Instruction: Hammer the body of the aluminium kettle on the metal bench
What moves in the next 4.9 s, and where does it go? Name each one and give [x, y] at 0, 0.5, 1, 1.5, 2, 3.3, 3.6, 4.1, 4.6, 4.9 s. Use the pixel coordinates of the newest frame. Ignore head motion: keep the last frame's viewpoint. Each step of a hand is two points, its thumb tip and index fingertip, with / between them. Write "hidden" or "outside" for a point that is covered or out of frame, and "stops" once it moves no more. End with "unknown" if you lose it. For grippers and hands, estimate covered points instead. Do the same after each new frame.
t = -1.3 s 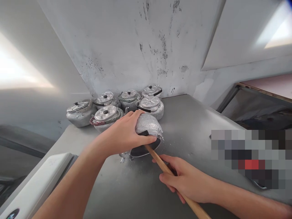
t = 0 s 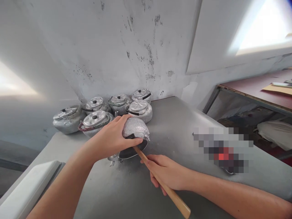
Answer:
wooden-handled hammer: [154, 172] [152, 171] [151, 168] stops
right hand: [142, 164]/[141, 172] [142, 166]/[140, 174] [143, 165]/[140, 167] [146, 160]/[142, 164] [147, 160]/[143, 166] [144, 180]/[144, 178] [146, 172]/[143, 166] [145, 165]/[142, 168] [143, 166]/[141, 167] [141, 167]/[141, 162]

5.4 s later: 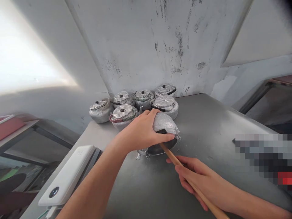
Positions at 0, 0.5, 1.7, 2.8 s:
right hand: [174, 163]/[168, 162] [178, 160]/[169, 163] [183, 167]/[171, 169] [178, 164]/[172, 170]

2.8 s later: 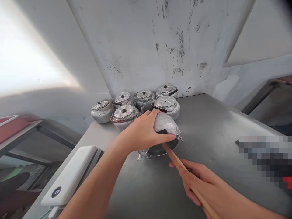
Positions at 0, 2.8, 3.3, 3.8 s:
lidless aluminium kettle: [164, 130] [159, 138] [157, 139] [156, 140]
wooden-handled hammer: [182, 169] [203, 145] stops
left hand: [175, 136]/[162, 114] [146, 128]/[144, 129] unknown
right hand: [180, 165]/[173, 171] [195, 143]/[194, 147] [192, 142]/[194, 148] [193, 142]/[193, 150]

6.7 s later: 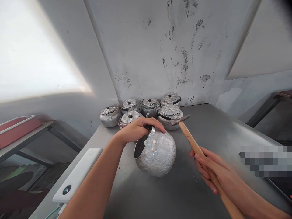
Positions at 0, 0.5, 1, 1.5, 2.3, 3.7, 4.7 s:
lidless aluminium kettle: [156, 152] [154, 153] [153, 154] [157, 148] [162, 141] [162, 144] [172, 143]
wooden-handled hammer: [201, 157] [201, 157] [201, 157] [201, 157] [202, 158] [204, 157] [209, 156]
left hand: [144, 136]/[165, 135] [150, 134]/[165, 131] [152, 134]/[162, 133] unknown
right hand: [193, 151]/[194, 163] [193, 151]/[193, 160] [193, 152]/[193, 161] [192, 151]/[192, 162] [192, 152]/[193, 160] [203, 145]/[193, 155] [209, 144]/[196, 152]

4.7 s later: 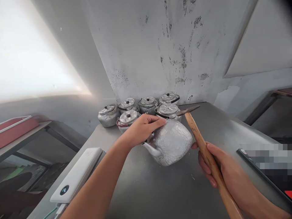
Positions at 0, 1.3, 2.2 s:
lidless aluminium kettle: [170, 142] [156, 147] [157, 149]
wooden-handled hammer: [206, 154] hidden [201, 173]
left hand: [168, 120]/[156, 132] [163, 125]/[147, 132] [166, 130]/[148, 132]

